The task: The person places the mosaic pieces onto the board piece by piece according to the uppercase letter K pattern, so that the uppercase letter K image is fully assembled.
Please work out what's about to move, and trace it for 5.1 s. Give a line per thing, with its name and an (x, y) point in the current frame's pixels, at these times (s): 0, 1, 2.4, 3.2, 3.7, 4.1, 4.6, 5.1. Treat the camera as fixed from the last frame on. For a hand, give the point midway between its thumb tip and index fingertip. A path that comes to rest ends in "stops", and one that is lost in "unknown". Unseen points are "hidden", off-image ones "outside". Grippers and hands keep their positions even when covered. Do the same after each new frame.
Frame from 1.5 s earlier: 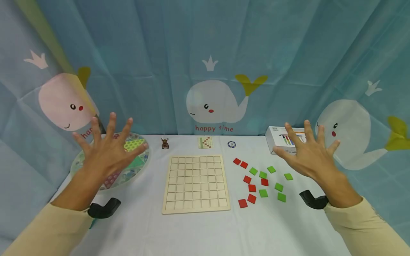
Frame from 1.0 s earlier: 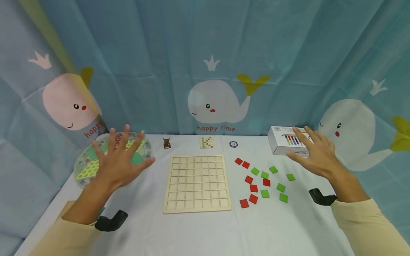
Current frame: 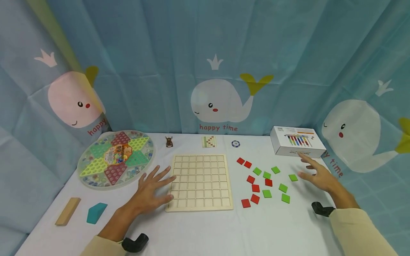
green square mosaic tile: (293, 178) (293, 178) (268, 158) (226, 156) (204, 157) (192, 155) (188, 157) (185, 159)
left hand: (169, 188) (171, 200) (170, 201) unknown
right hand: (296, 164) (294, 180) (270, 161) (225, 158) (203, 158) (190, 156) (186, 157) (182, 158)

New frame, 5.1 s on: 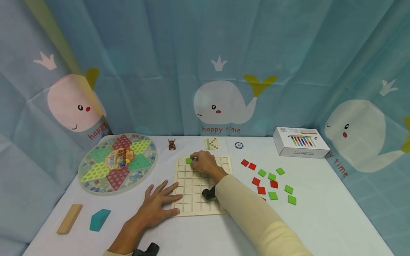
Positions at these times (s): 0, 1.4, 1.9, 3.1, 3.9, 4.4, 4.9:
green square mosaic tile: (281, 171) (281, 171) (281, 171) (286, 165) (264, 158) (234, 157) (207, 159)
right hand: (186, 160) (260, 158) (279, 162) (286, 168) (264, 161) (232, 159) (204, 160)

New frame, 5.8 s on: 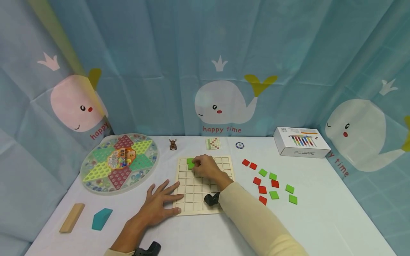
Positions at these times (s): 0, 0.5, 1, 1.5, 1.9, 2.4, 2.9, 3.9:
green square mosaic tile: (263, 173) (263, 173) (263, 173) (263, 173) (263, 173) (263, 173) (263, 172) (267, 165)
right hand: (187, 167) (186, 164) (201, 155) (235, 159) (259, 162) (262, 168) (261, 174) (266, 166)

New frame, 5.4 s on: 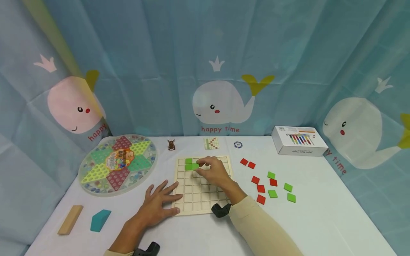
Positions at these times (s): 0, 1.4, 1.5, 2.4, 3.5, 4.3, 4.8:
green square mosaic tile: (195, 166) (188, 174) stops
green square mosaic tile: (271, 175) (271, 175) (271, 175) (271, 175) (271, 172) (268, 161) (249, 167)
right hand: (192, 168) (205, 165) (212, 165) (266, 165) (267, 173) (266, 162) (245, 170)

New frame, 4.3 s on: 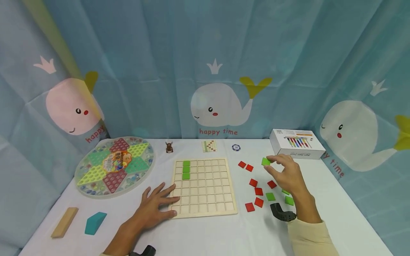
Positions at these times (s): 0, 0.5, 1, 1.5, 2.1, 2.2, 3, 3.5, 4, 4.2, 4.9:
green square mosaic tile: (266, 162) (246, 167) (217, 169) (191, 176) (186, 181) stops
right hand: (264, 163) (242, 170) (212, 172) (187, 179) (180, 184) (179, 184) (201, 173) (248, 179) (269, 192) (269, 196) (272, 194)

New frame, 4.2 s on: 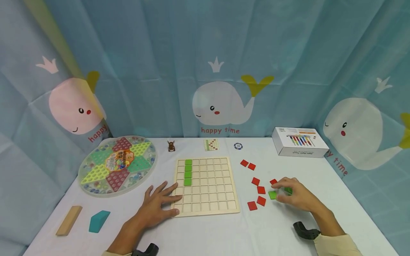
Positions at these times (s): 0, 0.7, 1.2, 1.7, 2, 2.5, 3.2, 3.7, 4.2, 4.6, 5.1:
green square mosaic tile: (273, 195) (277, 189) (283, 183) (254, 177) (233, 173) (202, 180) (188, 189) stops
right hand: (271, 194) (275, 193) (280, 185) (252, 179) (230, 176) (197, 182) (184, 190) (185, 190) (184, 192) (184, 192) (193, 185)

